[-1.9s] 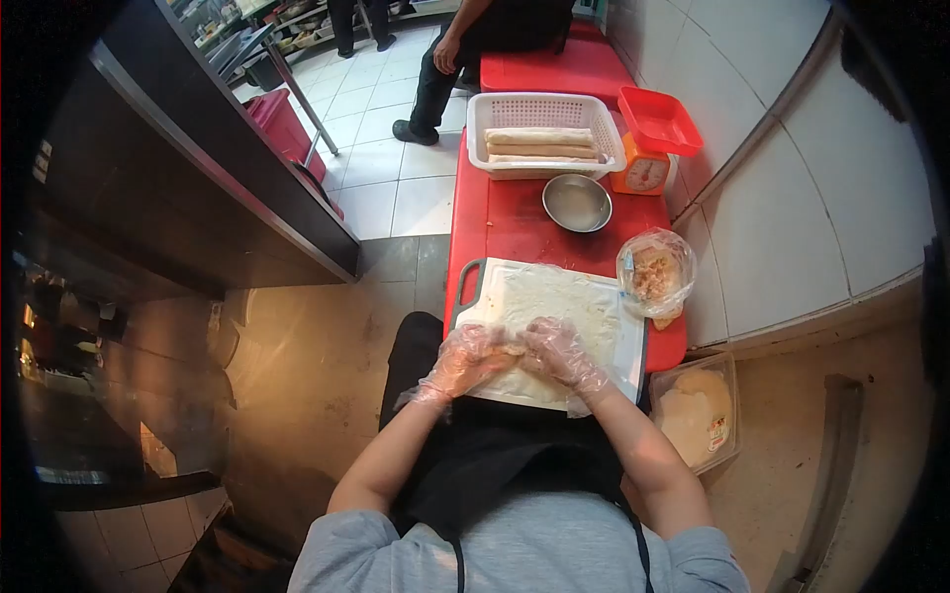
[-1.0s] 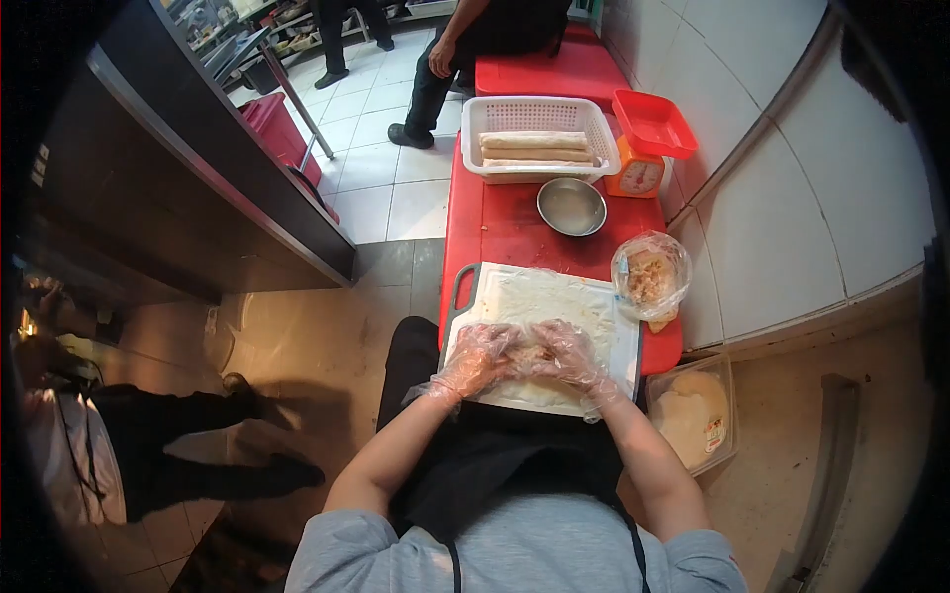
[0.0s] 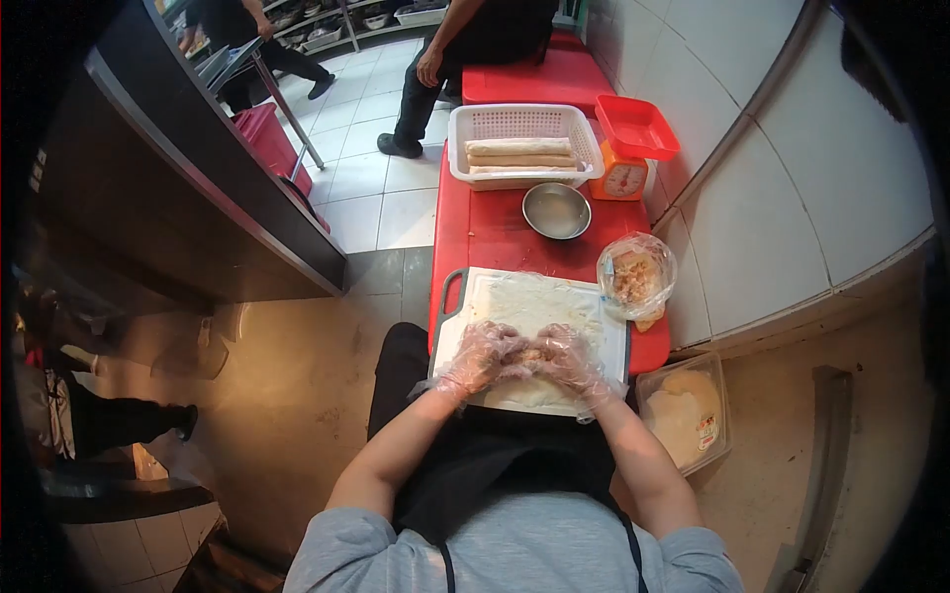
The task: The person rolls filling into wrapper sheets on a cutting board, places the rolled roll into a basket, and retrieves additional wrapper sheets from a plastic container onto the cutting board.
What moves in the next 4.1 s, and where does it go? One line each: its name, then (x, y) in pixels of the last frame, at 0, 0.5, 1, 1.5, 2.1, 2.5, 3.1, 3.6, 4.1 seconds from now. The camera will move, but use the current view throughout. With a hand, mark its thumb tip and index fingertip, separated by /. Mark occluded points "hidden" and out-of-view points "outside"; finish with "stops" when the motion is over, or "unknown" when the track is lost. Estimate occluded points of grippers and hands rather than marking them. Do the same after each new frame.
left hand: (525, 362)/(525, 344) (526, 364)/(527, 345) (537, 367)/(537, 349) (553, 367)/(556, 334) (494, 367)/(498, 321) (484, 369)/(484, 322) (472, 368)/(464, 326) (388, 324)/(365, 296) (498, 370)/(505, 340)
right hand: (529, 363)/(530, 344) (549, 361)/(550, 345) (546, 361)/(545, 349) (560, 368)/(559, 341) (513, 373)/(511, 348) (504, 366)/(503, 344) (509, 369)/(510, 355) (526, 367)/(530, 355) (520, 365)/(525, 352)

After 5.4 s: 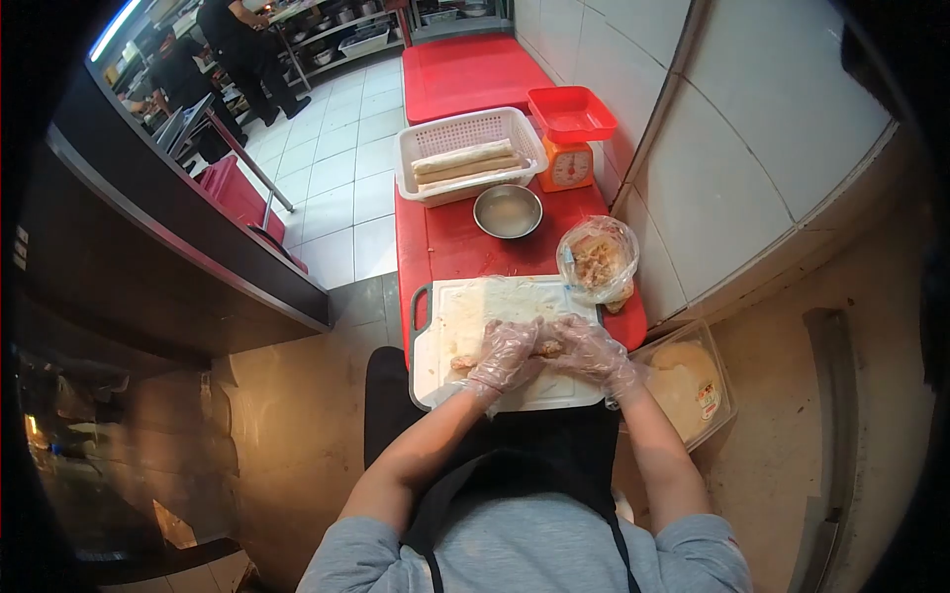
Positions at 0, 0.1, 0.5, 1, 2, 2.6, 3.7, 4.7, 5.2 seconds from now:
log of pinkish filling: (511, 357) (511, 356) (509, 353) (503, 353) (511, 355) (514, 354) (518, 349) (483, 353) (483, 353)
left hand: (542, 360)/(540, 322) (542, 358)/(539, 316) (483, 371)/(472, 328) (410, 349)/(386, 319) (543, 355)/(538, 348) (555, 354)/(556, 346) (510, 363)/(503, 325) (457, 388)/(443, 355) (508, 386)/(509, 367)
right hand: (554, 361)/(553, 328) (557, 365)/(556, 324) (561, 366)/(558, 326) (592, 271)/(596, 270) (553, 353)/(547, 340) (566, 350)/(562, 329) (547, 362)/(542, 336) (539, 401)/(529, 380) (527, 385)/(531, 377)

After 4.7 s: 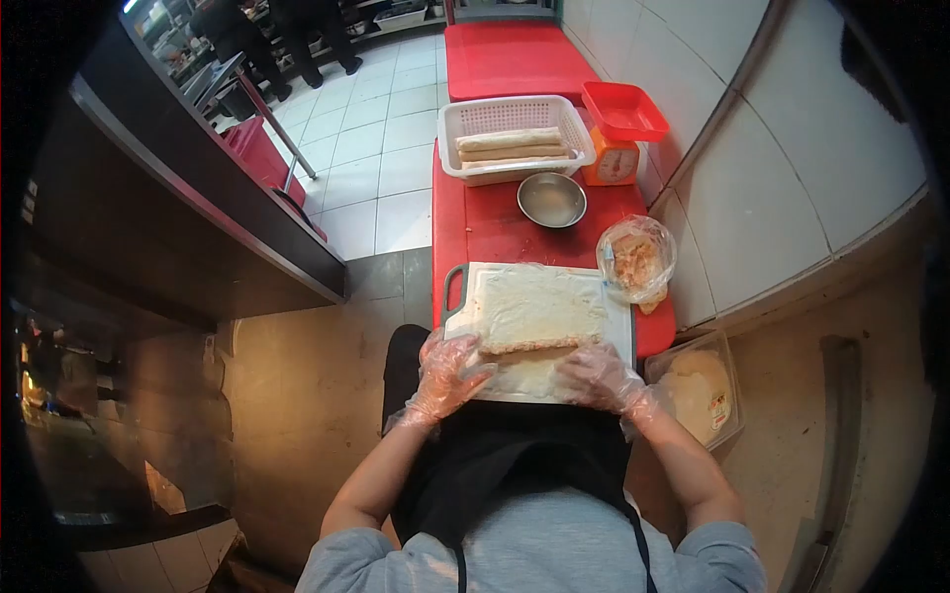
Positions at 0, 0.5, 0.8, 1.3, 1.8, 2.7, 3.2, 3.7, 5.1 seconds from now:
pale wrapper sheet: (539, 329) (539, 328) (536, 306) (535, 304) (536, 311) (538, 316) (538, 316) (540, 312) (541, 309)
left hand: (488, 375)/(479, 340) (539, 377)/(543, 358) (560, 405)/(577, 394) (526, 334)/(530, 312) (535, 347)/(531, 336) (505, 353)/(504, 331) (550, 347)/(545, 336) (530, 346)/(519, 339) (527, 338)/(528, 327)
right hand: (569, 395)/(561, 373) (560, 378)/(565, 371) (552, 312)/(559, 306) (548, 315)/(547, 307) (549, 343)/(552, 329) (546, 347)/(545, 330) (562, 341)/(567, 331) (574, 340)/(573, 331) (568, 333)/(570, 321)

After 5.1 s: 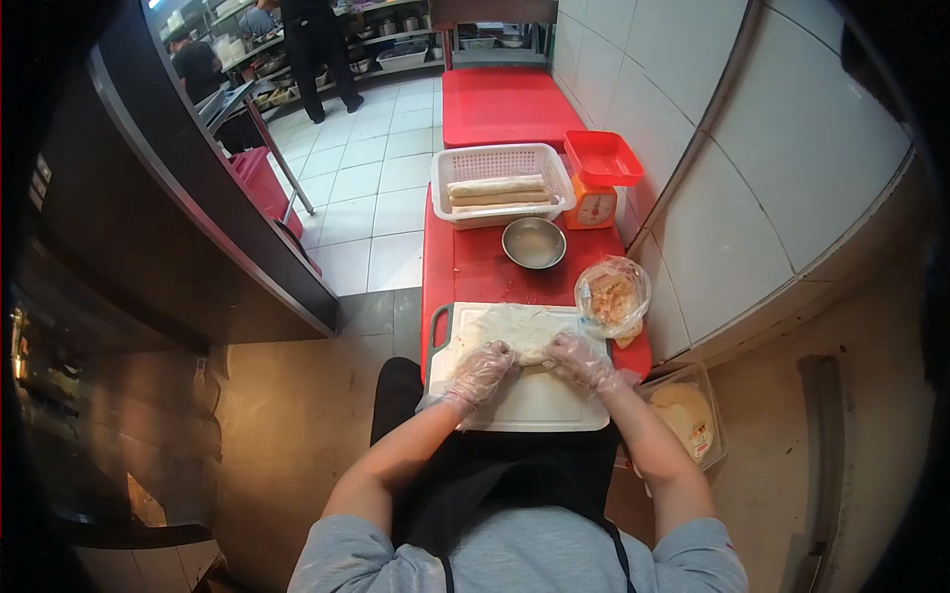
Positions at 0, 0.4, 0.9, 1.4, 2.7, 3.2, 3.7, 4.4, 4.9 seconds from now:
pale wrapper sheet: (522, 345) (521, 379) (519, 383) (518, 385) (519, 375) stops
left hand: (509, 370)/(509, 361) (511, 406)/(516, 393) (471, 399)/(474, 385) (490, 421)/(501, 398) (490, 397)/(488, 384) (486, 397)/(486, 381) (474, 394)/(477, 379) (450, 371)/(448, 364) (454, 373)/(446, 364)
right hand: (547, 366)/(549, 355) (546, 408)/(549, 396) (509, 405)/(511, 396) (550, 424)/(551, 398) (563, 404)/(560, 392) (568, 406)/(570, 391) (554, 405)/(555, 390) (472, 395)/(465, 383) (471, 393)/(464, 378)

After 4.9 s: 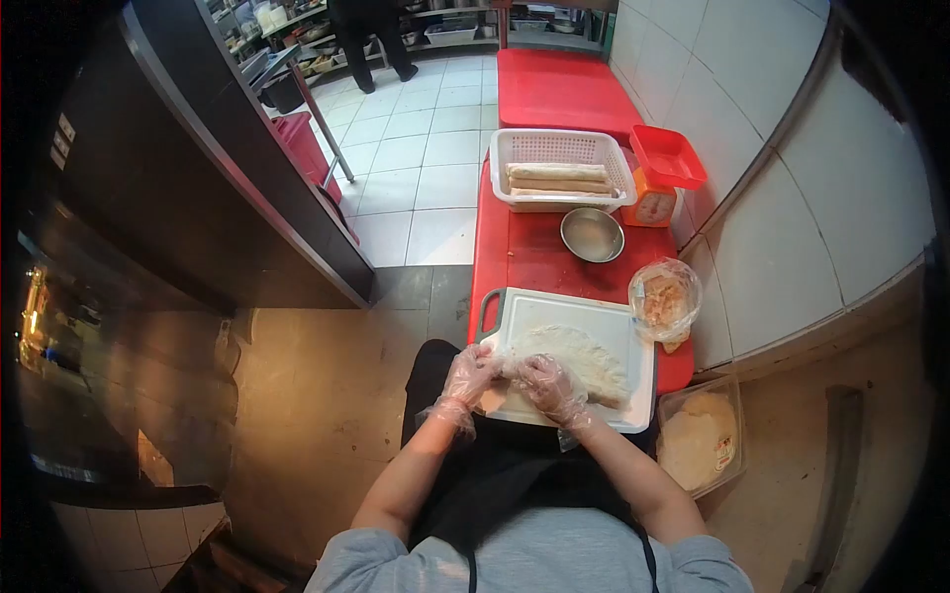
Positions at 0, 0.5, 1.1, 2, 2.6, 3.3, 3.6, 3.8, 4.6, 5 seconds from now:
left hand: (500, 360)/(491, 350) (499, 363)/(490, 346) (496, 364)/(489, 350) (508, 397)/(512, 377) (506, 358)/(510, 354) (519, 374)/(532, 353) (507, 371)/(518, 347) (506, 376)/(518, 353) (538, 379)/(546, 361) (514, 349)/(529, 331)
right hand: (517, 384)/(513, 368) (572, 271)/(588, 245) (555, 307)/(549, 307) (532, 374)/(526, 360) (543, 397)/(541, 377) (546, 369)/(547, 358) (547, 377)/(547, 365) (546, 376)/(547, 365) (585, 386)/(584, 373) (565, 269)/(577, 247)

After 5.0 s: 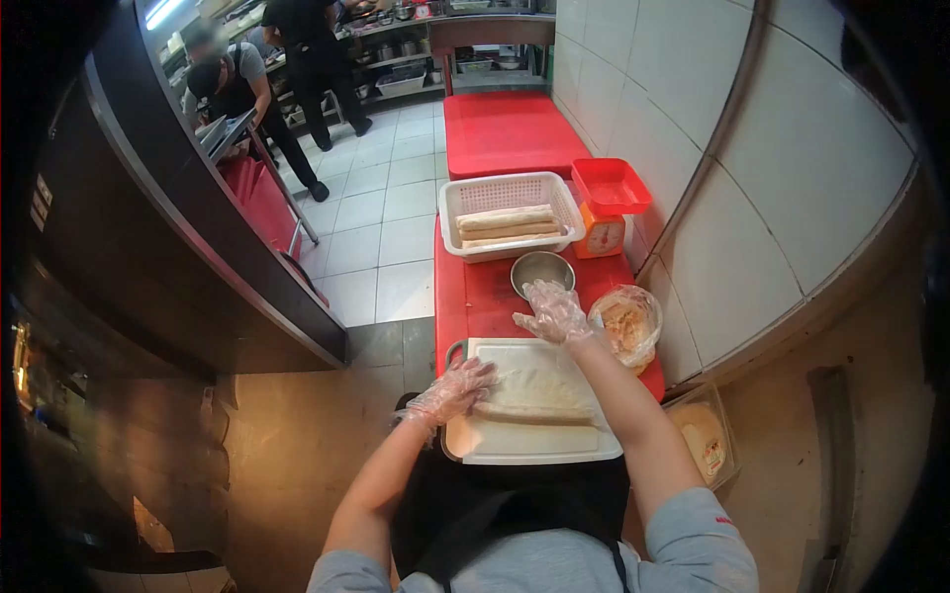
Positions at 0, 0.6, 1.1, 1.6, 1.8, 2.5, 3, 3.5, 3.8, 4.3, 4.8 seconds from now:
pale wrapper sheet: (534, 405) (533, 406) (538, 405) (534, 402) (536, 397) (531, 402) (532, 395) (539, 388) (538, 379) (540, 381) (543, 385)
left hand: (481, 397)/(494, 377) (492, 379)/(492, 355) (507, 409)/(518, 385) (510, 414)/(521, 397) (523, 417)/(532, 395) (510, 413)/(519, 393) (521, 407)/(526, 379) (530, 392)/(531, 370) (521, 386)/(527, 366) (480, 401)/(465, 367) (481, 409)/(474, 381)
right hand: (520, 314)/(530, 290) (507, 423)/(511, 385) (561, 432)/(569, 394) (543, 419)/(539, 405) (542, 405)/(539, 395) (542, 409)/(541, 398) (543, 404)/(539, 398) (548, 395)/(546, 387) (551, 385)/(546, 364) (559, 391)/(566, 360) (504, 431)/(505, 389)

